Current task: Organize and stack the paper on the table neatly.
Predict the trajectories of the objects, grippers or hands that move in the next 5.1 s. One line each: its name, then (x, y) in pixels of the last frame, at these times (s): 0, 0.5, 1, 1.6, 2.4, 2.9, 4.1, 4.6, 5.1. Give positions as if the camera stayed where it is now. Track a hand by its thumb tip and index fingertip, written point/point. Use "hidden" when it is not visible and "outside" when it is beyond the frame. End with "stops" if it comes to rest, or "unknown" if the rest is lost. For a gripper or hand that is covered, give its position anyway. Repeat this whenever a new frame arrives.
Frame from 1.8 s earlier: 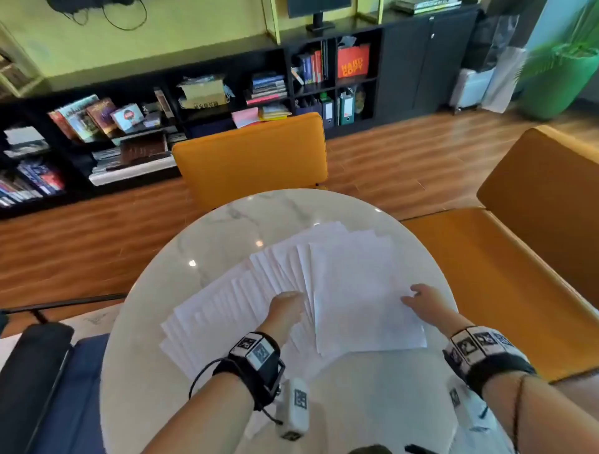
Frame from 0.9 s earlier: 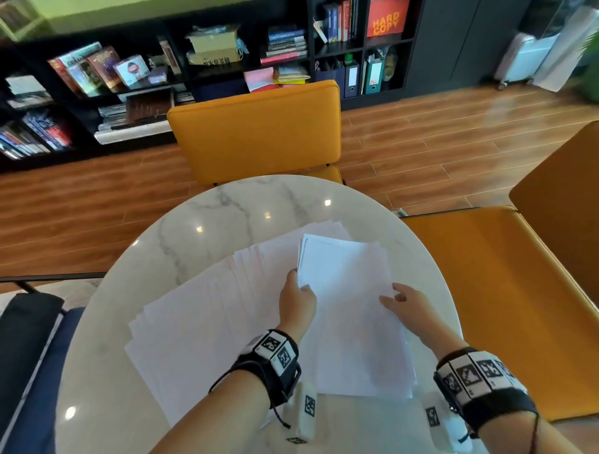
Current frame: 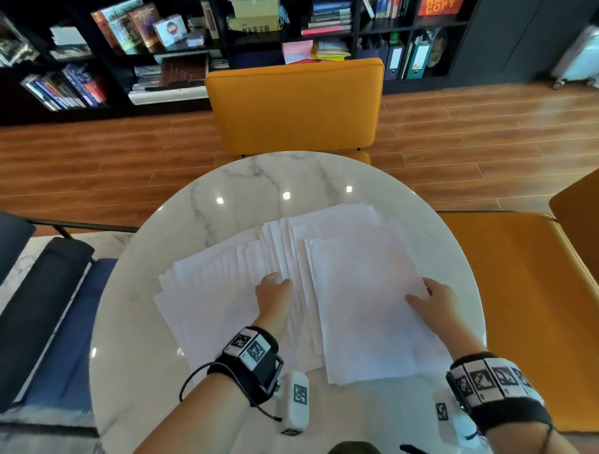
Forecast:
stack of white paper sheets: (365, 304) (356, 300) (349, 291) (351, 301) (339, 309) (338, 302) (325, 335) (323, 329) (328, 331)
left hand: (286, 288)/(291, 277) (297, 280)/(300, 279) (300, 278)/(297, 257) (298, 288)/(300, 278) (289, 282)/(279, 269) (289, 283)/(288, 270) (260, 309)/(255, 301) (269, 304)/(270, 288) (283, 299)/(283, 286)
right hand: (405, 295)/(416, 284) (399, 286)/(412, 274) (386, 292)/(395, 279) (388, 287)/(391, 280) (374, 290)/(382, 271) (377, 285)/(386, 273) (365, 320)/(379, 301) (358, 316)/(367, 308) (357, 313)/(360, 301)

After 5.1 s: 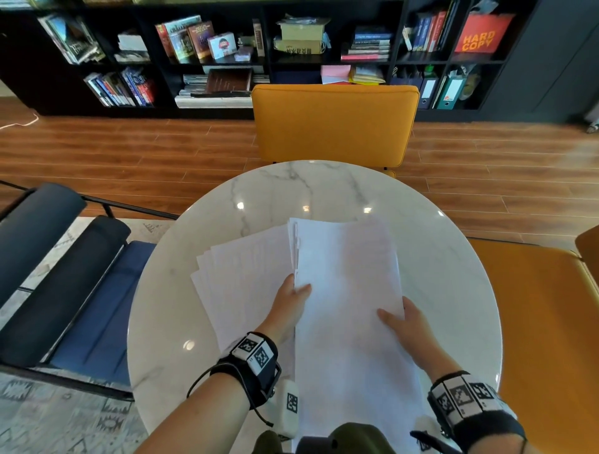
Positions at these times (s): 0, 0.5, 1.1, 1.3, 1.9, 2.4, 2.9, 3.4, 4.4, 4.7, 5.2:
stack of white paper sheets: (350, 323) (349, 331) (337, 330) (333, 327) (336, 310) (332, 323) (333, 328) (330, 326) (328, 315) (329, 318) (330, 325)
left hand: (312, 286)/(312, 277) (272, 297)/(260, 286) (273, 295)/(273, 287) (290, 274)/(289, 283) (297, 283)/(293, 266) (290, 291)/(283, 274) (267, 296)/(250, 285) (262, 295)/(267, 287) (288, 275)/(284, 270) (280, 275)/(274, 269) (253, 304)/(249, 304)
right hand: (379, 310)/(383, 301) (381, 314)/(391, 301) (369, 316)/(374, 306) (362, 317)/(366, 308) (369, 303)/(378, 292) (363, 309)/(370, 295) (367, 314)/(371, 300) (367, 317)/(370, 302) (361, 303)/(371, 281) (360, 302)/(360, 295) (360, 304)/(360, 298)

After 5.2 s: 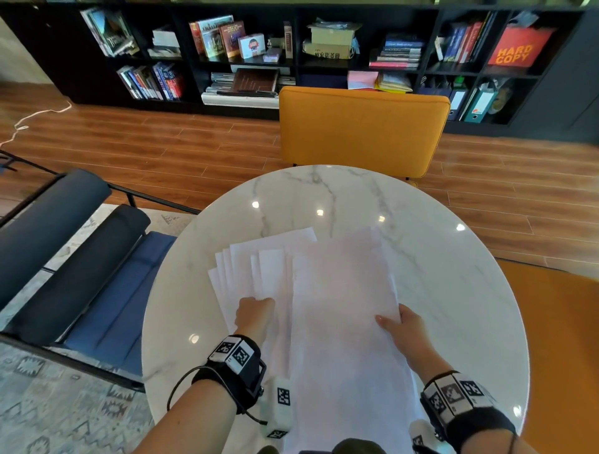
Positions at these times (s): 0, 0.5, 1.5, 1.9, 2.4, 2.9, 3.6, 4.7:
stack of white paper sheets: (346, 337) (341, 342) (340, 326) (337, 335) (329, 336) (320, 334) (310, 332) (288, 338)
left hand: (269, 307)/(265, 306) (274, 314)/(280, 309) (301, 293)/(298, 281) (286, 297)/(281, 285) (241, 305)/(240, 296) (253, 299)/(244, 301) (249, 291)/(257, 295) (241, 321)/(236, 327)
right hand: (379, 318)/(380, 312) (375, 324)/(375, 317) (375, 316)/(390, 302) (369, 319)/(371, 315) (364, 318)/(367, 309) (356, 316)/(358, 306) (347, 316)/(349, 308) (320, 318)/(331, 304)

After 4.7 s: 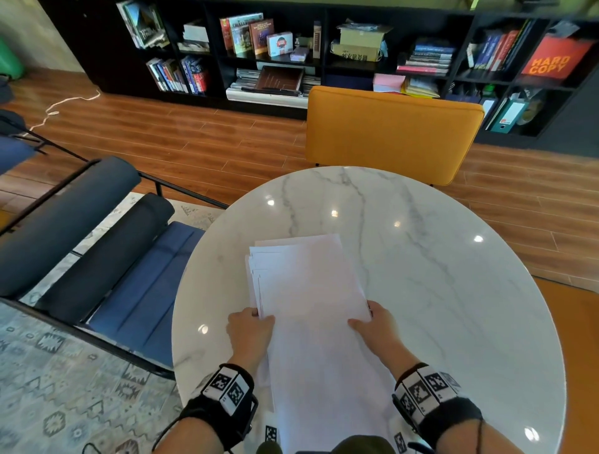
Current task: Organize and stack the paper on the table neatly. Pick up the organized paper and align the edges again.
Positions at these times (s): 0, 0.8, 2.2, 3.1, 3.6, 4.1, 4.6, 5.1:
stack of white paper sheets: (316, 337) (320, 339) (399, 284) (411, 294) (416, 305) (412, 307) (414, 308) (405, 297)
left hand: (270, 316)/(267, 322) (273, 313)/(264, 308) (352, 260)/(346, 241) (354, 257)/(344, 245) (355, 264)/(343, 252) (355, 264)/(339, 244) (345, 260)/(345, 251) (350, 245)/(351, 242)
right hand: (349, 320)/(359, 306) (356, 323)/(365, 313) (440, 280)/(441, 272) (454, 282)/(459, 266) (465, 290)/(484, 267) (456, 294)/(476, 268) (465, 290)/(490, 265) (464, 273)/(486, 247)

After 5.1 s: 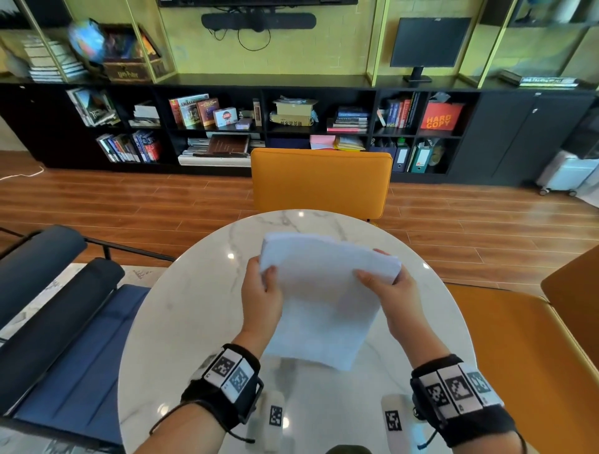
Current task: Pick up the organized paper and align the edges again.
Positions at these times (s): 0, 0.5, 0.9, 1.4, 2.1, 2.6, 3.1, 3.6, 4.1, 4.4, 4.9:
stack of white paper sheets: (321, 300) (318, 293) (318, 298) (318, 309) (318, 310) (323, 303) (310, 291) (316, 295) (318, 300) stops
left hand: (272, 264)/(274, 262) (320, 258)/(320, 256) (253, 262)/(229, 243) (258, 287)/(243, 275) (257, 308)/(252, 298) (260, 284)/(256, 270) (298, 251)/(301, 253) (272, 254)/(268, 241) (270, 279)/(259, 265) (269, 297)/(273, 288) (270, 305)/(278, 297)
right hand: (358, 271)/(373, 251) (335, 263)/(334, 256) (368, 263)/(367, 259) (362, 293)/(368, 278) (360, 308)/(363, 306) (367, 303)/(375, 290) (335, 260)/(338, 247) (348, 267)/(350, 259) (352, 287)/(353, 282) (344, 306)/(347, 297) (339, 319)/(346, 315)

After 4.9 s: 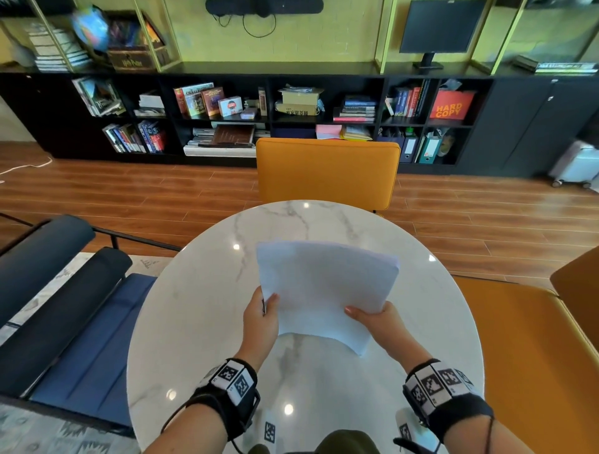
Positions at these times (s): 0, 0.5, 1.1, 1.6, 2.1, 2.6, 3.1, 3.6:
stack of white paper sheets: (324, 292) (307, 280) (326, 286) (317, 279) (319, 288) (321, 289) (315, 278) (320, 266)
left hand: (275, 294)/(283, 287) (280, 252)/(292, 247) (261, 256)/(245, 234) (257, 275)/(253, 262) (262, 293)/(258, 281) (265, 304)/(266, 293) (272, 241)/(279, 239) (273, 255)/(262, 241)
right hand: (344, 309)/(351, 306) (368, 261)/(412, 221) (375, 259)/(373, 253) (366, 271)/(364, 266) (359, 298)/(361, 287) (360, 311)/(362, 297) (357, 270)/(373, 239) (358, 271)/(356, 258)

